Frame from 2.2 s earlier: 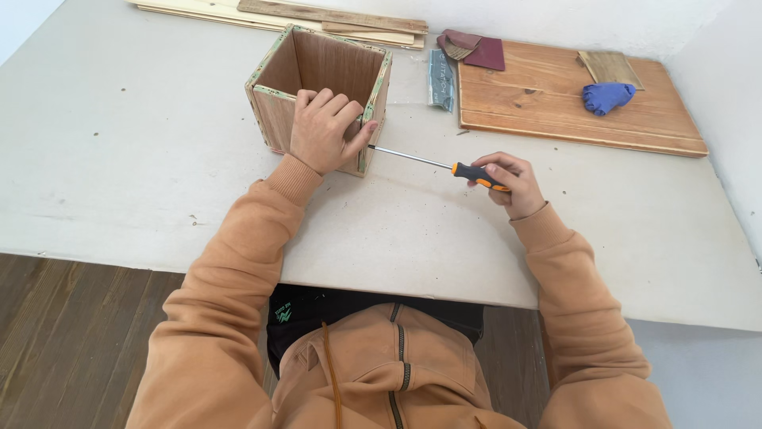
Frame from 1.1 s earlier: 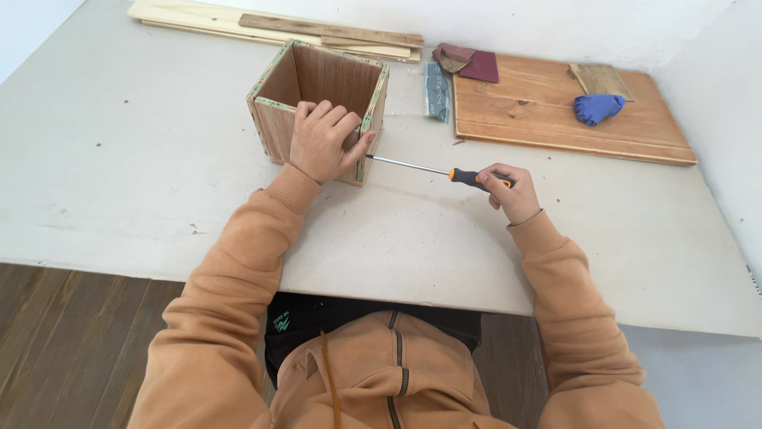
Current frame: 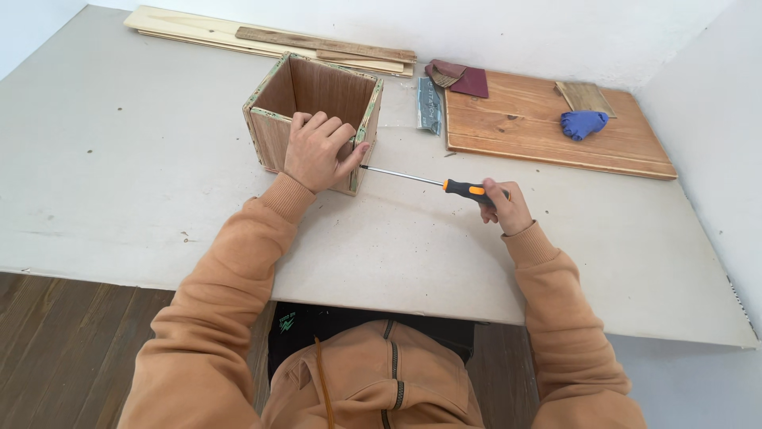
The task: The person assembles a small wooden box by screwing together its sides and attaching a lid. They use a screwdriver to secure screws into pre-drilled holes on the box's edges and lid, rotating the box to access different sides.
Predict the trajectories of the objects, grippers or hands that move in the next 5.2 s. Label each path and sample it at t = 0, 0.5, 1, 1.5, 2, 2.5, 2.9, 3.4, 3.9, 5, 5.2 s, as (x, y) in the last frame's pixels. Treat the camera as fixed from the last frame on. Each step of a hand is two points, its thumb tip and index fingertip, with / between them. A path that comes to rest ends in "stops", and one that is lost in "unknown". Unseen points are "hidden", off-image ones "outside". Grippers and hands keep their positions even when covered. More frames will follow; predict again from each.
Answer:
left hand: (366, 143)/(351, 138) (366, 142)/(351, 138) (366, 142)/(351, 138) (364, 142)/(350, 138) (365, 143)/(351, 139) (365, 143)/(351, 138) (364, 143)/(350, 138) (366, 143)/(350, 139) (367, 142)/(350, 139) (366, 143)/(353, 134) (365, 149)/(365, 129)
right hand: (484, 178)/(483, 213) (476, 182)/(475, 200) (468, 196)/(480, 186) (466, 189)/(472, 185) (482, 178)/(477, 176) (481, 173)/(475, 173) (480, 174)/(470, 181) (473, 180)/(469, 181) (471, 185)/(466, 182) (467, 199)/(474, 177) (478, 180)/(473, 178)

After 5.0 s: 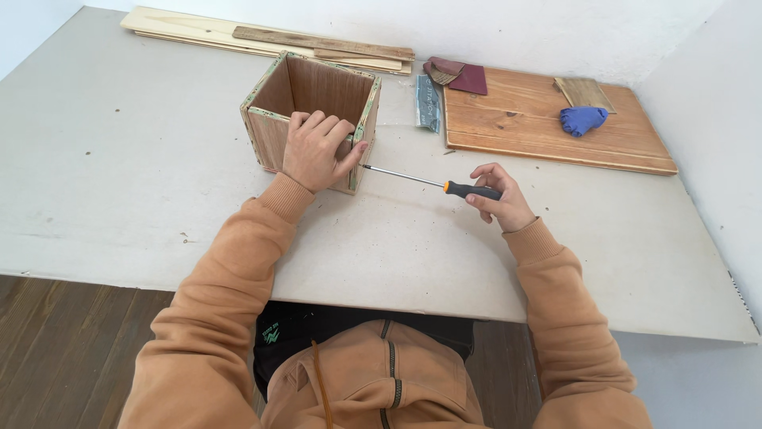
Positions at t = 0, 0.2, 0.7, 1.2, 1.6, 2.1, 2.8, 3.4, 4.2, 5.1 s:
black and orange screwdriver: (446, 186) (447, 186) (449, 178) (448, 179) (449, 180) (527, 124) (527, 138) (466, 172) (433, 205) (432, 203)
small dark screw: (363, 166) (364, 166) (368, 166) (366, 166) (367, 168) hidden hidden (439, 155) stops
left hand: (364, 142)/(351, 134) (362, 148)/(363, 128) (361, 166)/(358, 162) (360, 168)/(359, 161) (360, 169)/(359, 162) (364, 164)/(361, 164) (436, 166)/(436, 165) (362, 150)/(356, 117) (362, 154)/(335, 137) (362, 152)/(334, 138)
right hand: (466, 198)/(472, 176) (477, 178)/(472, 176) (474, 183)/(488, 164) (475, 181)/(489, 162) (480, 176)/(480, 165) (546, 150)/(536, 138) (522, 158)/(517, 143) (471, 187)/(473, 173) (440, 213)/(436, 199) (442, 212)/(437, 195)

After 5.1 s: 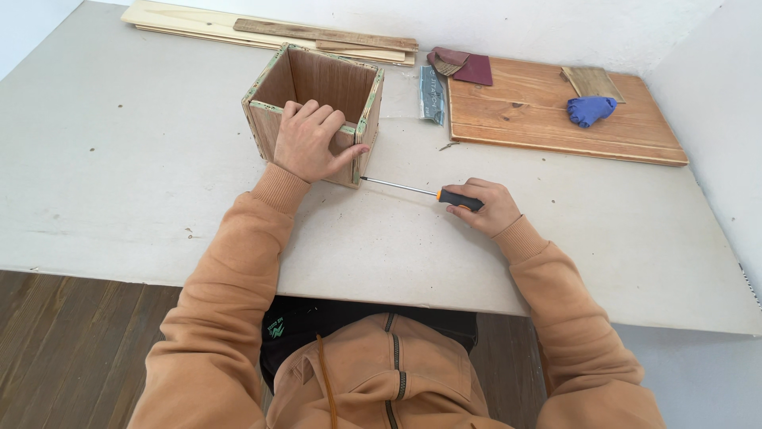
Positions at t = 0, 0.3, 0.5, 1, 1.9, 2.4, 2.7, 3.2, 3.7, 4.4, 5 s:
right hand: (448, 205)/(443, 187) (443, 207)/(439, 195) (442, 206)/(439, 191) (450, 202)/(444, 189) (450, 204)/(448, 193) (449, 202)/(450, 190) (450, 203)/(444, 208) (454, 199)/(447, 209) (451, 202)/(450, 213) (450, 201)/(457, 191) (451, 204)/(455, 192)

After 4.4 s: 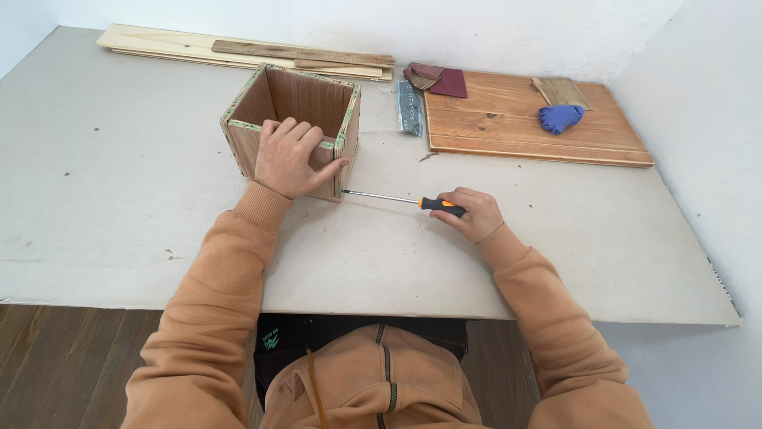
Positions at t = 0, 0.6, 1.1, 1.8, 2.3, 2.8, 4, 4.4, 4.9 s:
right hand: (432, 210)/(439, 201) (433, 213)/(436, 201) (431, 214)/(435, 204) (430, 218)/(435, 219) (430, 216)/(436, 214) (432, 215)/(441, 211) (431, 220)/(440, 227) stops

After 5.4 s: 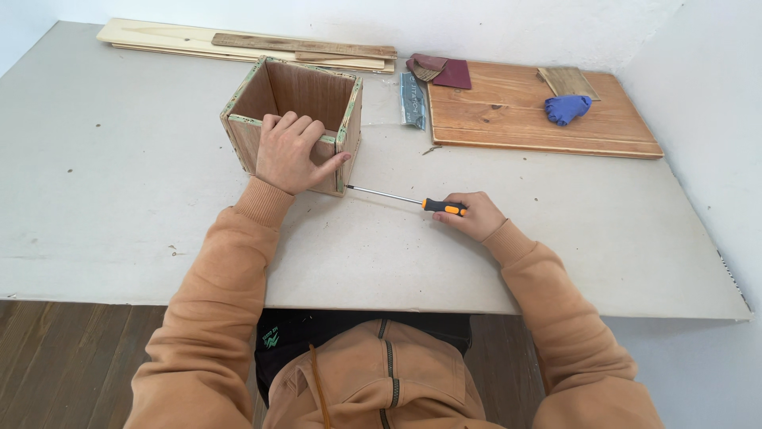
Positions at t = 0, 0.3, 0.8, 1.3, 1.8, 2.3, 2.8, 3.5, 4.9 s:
left hand: (348, 152)/(319, 142) (347, 152)/(319, 142) (347, 153)/(319, 142) (348, 153)/(320, 141) (348, 152)/(320, 141) (348, 152)/(320, 142) (348, 152)/(321, 141) (348, 152)/(320, 142) (355, 186)/(351, 172)

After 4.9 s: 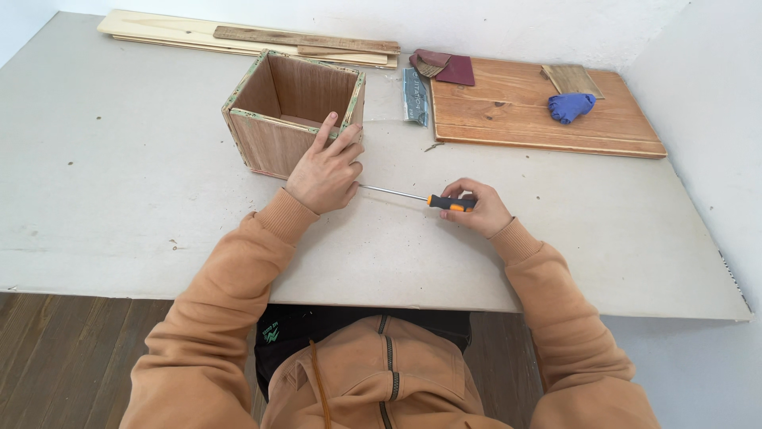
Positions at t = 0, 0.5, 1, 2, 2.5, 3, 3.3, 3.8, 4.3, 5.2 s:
open wooden box: (295, 120) (295, 120) (296, 121) (292, 117) (298, 132) (303, 139) stops
black and orange screwdriver: (429, 200) (429, 206) (500, 150) (468, 167) (441, 194) (461, 182) (477, 170) (479, 174) (484, 171) (492, 163)
small dark screw: (357, 185) hidden hidden (393, 162) (393, 162) hidden hidden hidden hidden hidden
left hand: (356, 183)/(352, 168) (345, 180)/(350, 174) (382, 179)/(384, 182) (326, 178)/(312, 162) (333, 189)/(334, 188) (342, 211)/(350, 189) (341, 213)/(350, 193) (409, 223)/(407, 220) (442, 136)/(434, 122) (438, 144)/(434, 127)
right hand: (441, 215)/(442, 195) (439, 208)/(434, 206) (508, 157)/(505, 155) (476, 173)/(476, 169) (450, 199)/(451, 193) (470, 186)/(472, 186) (485, 175)/(486, 177) (490, 178)/(488, 180) (495, 175)/(490, 178) (502, 171)/(498, 172)

